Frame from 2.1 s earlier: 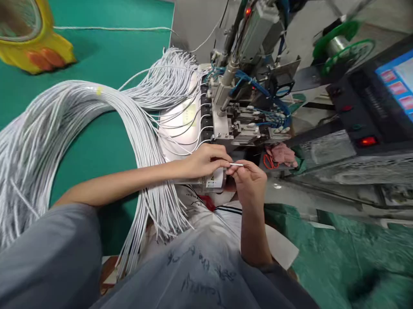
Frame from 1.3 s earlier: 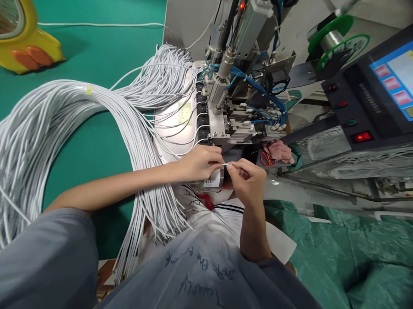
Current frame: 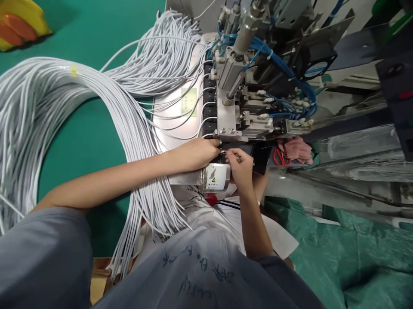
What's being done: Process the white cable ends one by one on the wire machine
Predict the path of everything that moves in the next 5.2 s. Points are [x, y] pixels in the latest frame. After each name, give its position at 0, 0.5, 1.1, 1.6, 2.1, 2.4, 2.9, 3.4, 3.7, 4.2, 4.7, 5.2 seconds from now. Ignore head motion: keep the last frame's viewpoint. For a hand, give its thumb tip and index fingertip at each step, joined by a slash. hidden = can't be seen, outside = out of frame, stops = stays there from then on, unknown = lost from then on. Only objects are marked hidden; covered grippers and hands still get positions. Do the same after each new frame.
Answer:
white cable: [221, 151] [223, 151] [223, 151] [219, 152] [208, 136] stops
white cable: hidden hidden hidden hidden hidden [182, 190] [237, 181] [232, 175] [230, 173] [229, 166] [223, 152] [224, 151]
left hand: [216, 153]/[211, 157] [213, 154]/[220, 153] [213, 154]/[219, 153] [202, 152]/[201, 158] [197, 139]/[197, 142] [219, 160]/[215, 161] [241, 184]/[238, 188] [231, 176]/[235, 181] [229, 173]/[226, 174] [228, 167]/[224, 171] [214, 153]/[214, 155] [213, 154]/[220, 152]
right hand: [228, 151]/[226, 154] [226, 150]/[227, 154] [227, 147]/[226, 155] [233, 146]/[233, 155] [173, 194]/[168, 196] [181, 193]/[177, 192] [251, 185]/[244, 178] [237, 175]/[232, 176] [237, 170]/[228, 173] [235, 160]/[229, 173] [228, 152]/[226, 154] [226, 152]/[226, 155]

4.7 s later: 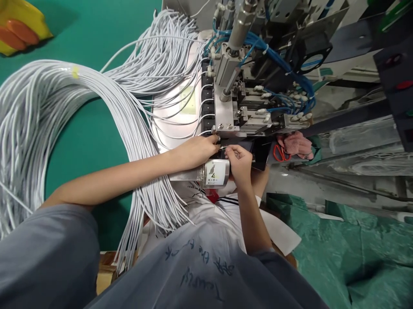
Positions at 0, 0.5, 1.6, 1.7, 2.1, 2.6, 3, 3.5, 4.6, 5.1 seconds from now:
white cable: [222, 149] [223, 148] [210, 130] [208, 129] [204, 132] stops
white cable: hidden hidden hidden hidden [186, 198] [239, 178] [239, 178] [235, 173] [232, 165] [224, 148]
left hand: [213, 149]/[214, 151] [212, 150]/[219, 148] [196, 134]/[200, 135] [196, 135]/[198, 138] [237, 190]/[233, 186] [236, 171]/[236, 178] [234, 173]/[240, 181] [230, 172]/[230, 176] [227, 163]/[225, 167] [213, 148]/[212, 152]
right hand: [227, 148]/[225, 150] [225, 148]/[225, 151] [193, 181]/[190, 183] [175, 189]/[171, 187] [192, 190]/[188, 185] [247, 176]/[247, 171] [243, 174]/[241, 172] [239, 171]/[234, 172] [237, 161]/[233, 168] [232, 148]/[228, 149]

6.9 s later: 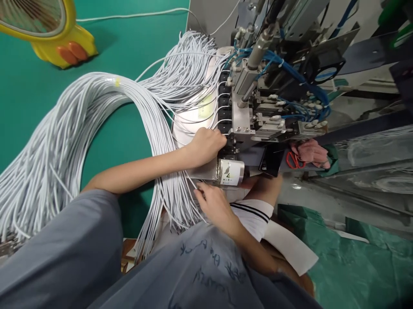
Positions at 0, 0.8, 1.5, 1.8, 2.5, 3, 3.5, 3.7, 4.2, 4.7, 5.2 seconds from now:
white cable: [226, 135] [222, 122] stops
white cable: hidden [250, 157] [244, 157] [244, 158] [238, 152] [239, 151] [238, 151] [233, 153] [226, 135] [221, 137] [221, 137]
white cable: hidden hidden hidden hidden hidden hidden hidden hidden [189, 186] [212, 197] [258, 168]
left hand: [217, 140]/[217, 144] [247, 158]/[252, 163] [242, 157]/[237, 161] [238, 154]/[233, 159] [228, 151]/[228, 154] [231, 153]/[237, 151] [227, 152]/[231, 152] [218, 151]/[216, 156] [213, 138]/[216, 140] [254, 186]/[251, 184] [252, 167]/[257, 172]

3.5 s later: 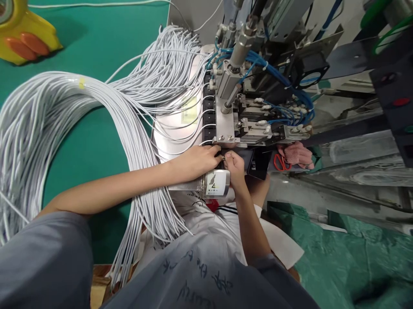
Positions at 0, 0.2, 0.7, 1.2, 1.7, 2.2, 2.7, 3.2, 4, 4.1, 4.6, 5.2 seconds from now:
white cable: [223, 156] [218, 158] [210, 140] [205, 142] stops
white cable: hidden hidden [169, 198] [194, 210] [240, 180] [235, 183] [230, 176] [228, 168] [223, 158] stops
left hand: [210, 159]/[215, 158] [201, 159]/[199, 164] [195, 145]/[199, 146] [235, 201]/[233, 196] [233, 180]/[239, 184] [234, 184]/[235, 188] [226, 177]/[223, 180] [221, 171]/[222, 174] [217, 160]/[212, 164] [216, 160]/[212, 164] [213, 161]/[219, 159] [212, 161]/[219, 158]
right hand: [226, 152]/[227, 162] [227, 151]/[228, 162] [171, 199]/[167, 199] [204, 199]/[198, 193] [249, 181]/[250, 176] [239, 183]/[235, 183] [235, 179]/[230, 185] [232, 167]/[230, 179] [229, 157]/[227, 161] stops

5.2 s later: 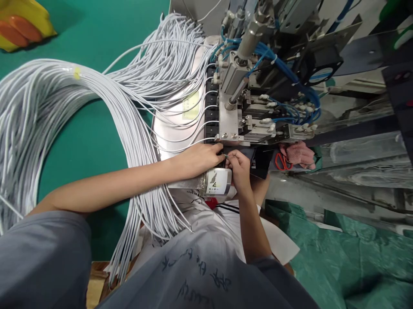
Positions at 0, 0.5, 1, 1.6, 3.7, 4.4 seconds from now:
white cable: [226, 154] [226, 155] [225, 154] [220, 157] [203, 141] hidden
bunch of white cables with connectors: hidden hidden hidden hidden outside [194, 164]
left hand: [214, 159]/[221, 157] [214, 158]/[221, 156] [214, 158]/[221, 156] [201, 157]/[200, 163] outside [182, 169]/[174, 178]
right hand: [228, 154]/[228, 160] [228, 154]/[228, 160] [228, 153]/[228, 161] [231, 150]/[232, 160] [212, 175]/[209, 186] [236, 177]/[224, 183]

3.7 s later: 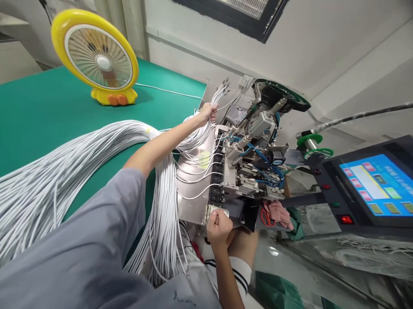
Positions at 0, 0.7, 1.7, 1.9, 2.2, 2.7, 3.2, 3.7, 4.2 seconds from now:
bunch of white cables with connectors: [212, 106] [212, 198] [218, 202] [218, 203] [217, 203] [218, 202] [219, 207] [218, 207] [219, 203]
left hand: [221, 105]/[222, 113] [216, 196]/[208, 201] [215, 194]/[214, 202] [216, 194]/[215, 201] [220, 197]/[216, 202] [225, 201]/[218, 200] [224, 199]/[224, 196] stops
right hand: [214, 212]/[211, 221] [233, 213]/[224, 217] [240, 216]/[236, 210] [241, 212]/[236, 212] [247, 202]/[241, 220] [249, 203]/[241, 216] [241, 206]/[236, 206] [236, 204]/[233, 206] [249, 205]/[240, 198]

